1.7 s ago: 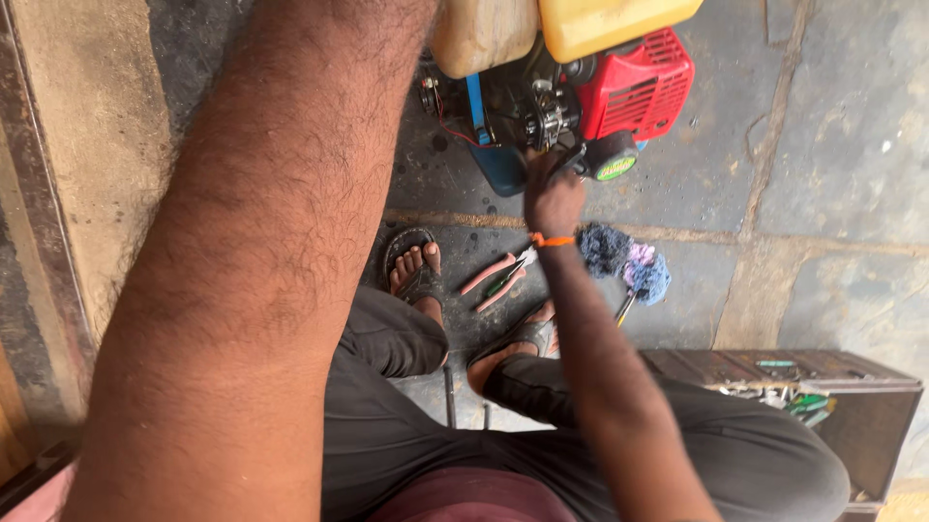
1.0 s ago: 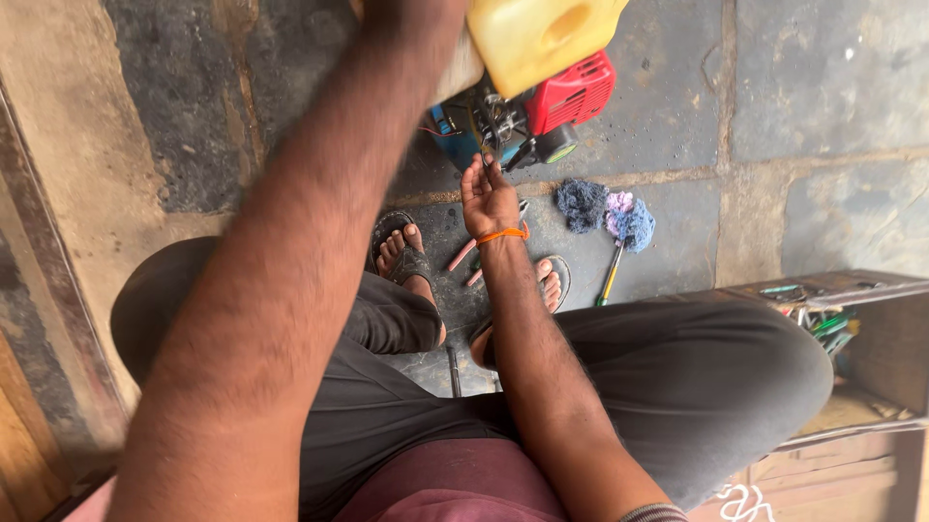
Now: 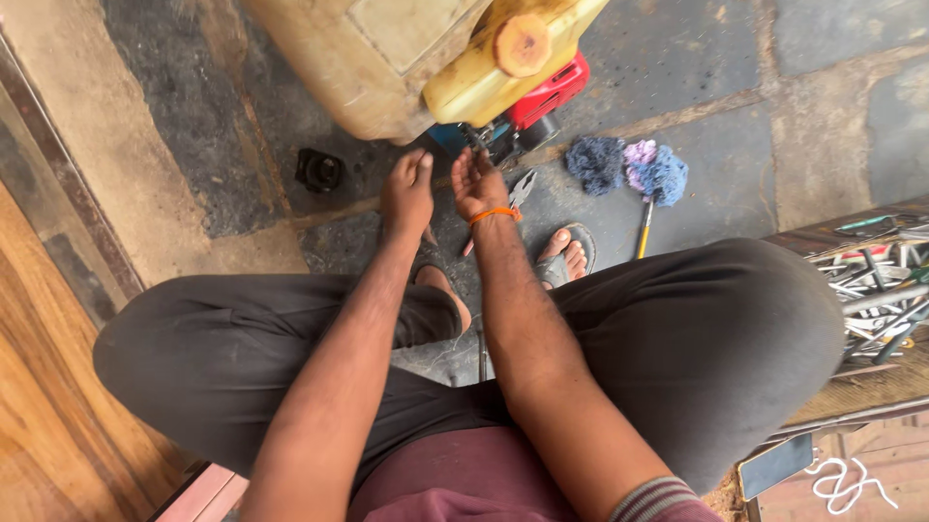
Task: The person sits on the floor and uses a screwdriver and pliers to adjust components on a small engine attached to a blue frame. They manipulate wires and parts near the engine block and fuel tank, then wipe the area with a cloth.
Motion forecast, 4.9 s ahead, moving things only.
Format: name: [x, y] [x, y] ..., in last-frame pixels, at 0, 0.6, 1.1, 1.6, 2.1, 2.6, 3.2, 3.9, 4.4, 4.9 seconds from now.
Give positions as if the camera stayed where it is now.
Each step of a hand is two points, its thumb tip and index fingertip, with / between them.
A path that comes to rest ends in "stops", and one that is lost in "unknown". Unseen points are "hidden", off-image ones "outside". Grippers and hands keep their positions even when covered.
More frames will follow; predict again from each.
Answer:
left hand: [427, 155]/[425, 153] [447, 128]/[438, 122] [461, 137]/[454, 124] [454, 124]/[441, 122] [485, 151]/[471, 127] [511, 105]/[501, 89] [485, 102]/[482, 99] [472, 146]/[490, 157] [463, 130]/[466, 130] [484, 104]/[466, 87]
right hand: [484, 151]/[477, 151] [476, 155]/[467, 156] [470, 164]/[459, 172] [491, 160]/[500, 174] [497, 143]/[498, 137] [513, 137]/[508, 128] [524, 132]/[521, 127] [473, 176]/[471, 159] [491, 196]/[495, 190] [505, 243]/[511, 215]

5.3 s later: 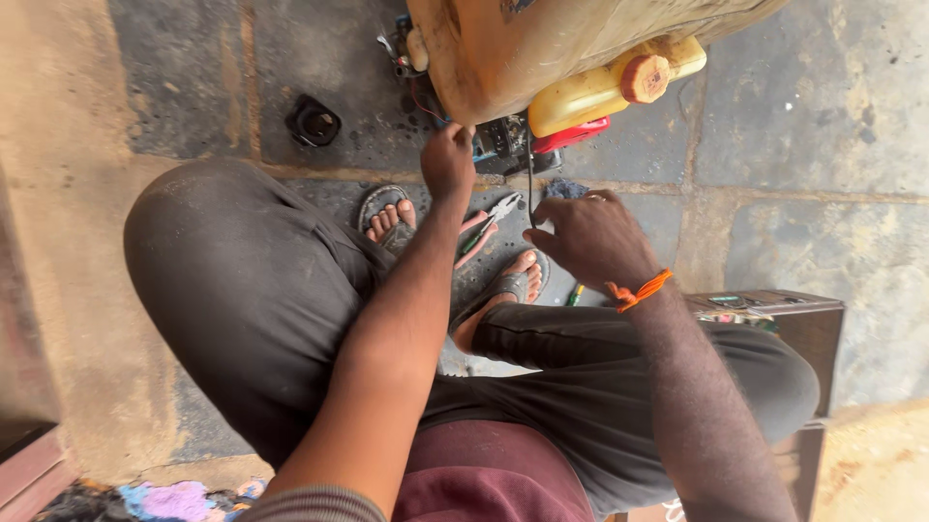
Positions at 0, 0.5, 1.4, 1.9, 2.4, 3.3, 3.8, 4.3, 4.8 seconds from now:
thin black fuel hose: [530, 171] [537, 173] [621, 116] [622, 112] [610, 119] [621, 109] hidden hidden hidden
left hand: [473, 122]/[467, 134] [523, 166]/[538, 179] [584, 189]/[583, 124] [592, 199]/[585, 122] [557, 193]/[540, 172] [575, 186]/[563, 135] [568, 181]/[557, 157] [594, 203]/[578, 134] [522, 208]/[476, 180]
right hand: [529, 236]/[542, 223] [541, 233]/[549, 212] [634, 121]/[657, 123] [616, 117]/[677, 100] [597, 124]/[665, 99] [641, 139]/[658, 122] [619, 105]/[654, 95] [631, 99]/[662, 84] [585, 199]/[640, 208]

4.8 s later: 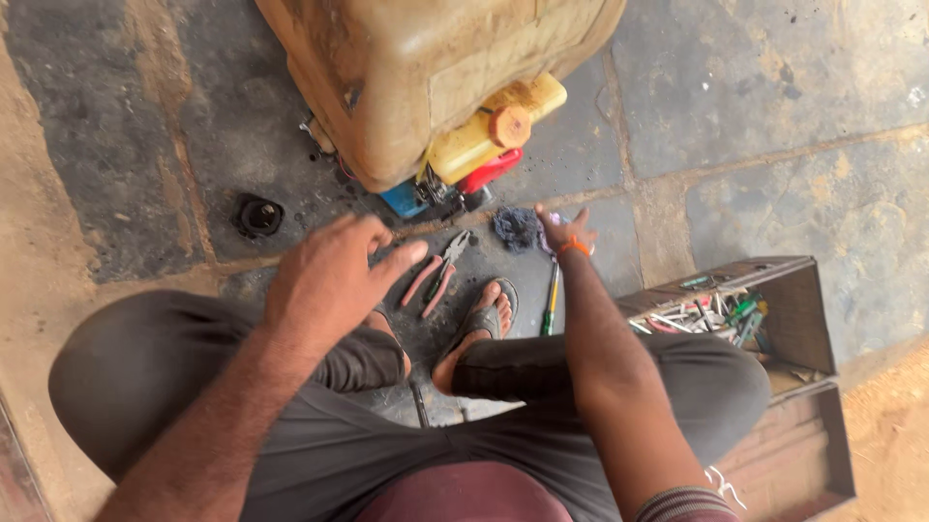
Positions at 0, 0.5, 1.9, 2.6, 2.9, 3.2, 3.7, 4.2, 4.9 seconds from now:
pink-handled pliers: [438, 270] [438, 270] [438, 270] [438, 270] [439, 271] [435, 272] [375, 276] [311, 291] [273, 306]
blue and purple cloth: [527, 229] [548, 200] [449, 272] [549, 276] stops
left hand: [424, 260]/[385, 240] [453, 281]/[420, 244] [442, 253]/[452, 265] [427, 258]/[409, 264] [428, 274]/[409, 277] [421, 273]/[403, 277] [418, 247]/[419, 264] [310, 258]/[326, 265] [271, 287]/[257, 298]
right hand: [533, 214]/[590, 209] [558, 207]/[561, 197] [455, 305]/[460, 284] [471, 269]/[493, 258] [428, 271]/[475, 267] [434, 273]/[464, 267] [407, 283]/[409, 272] [359, 325]/[359, 277] [527, 265]/[564, 255]

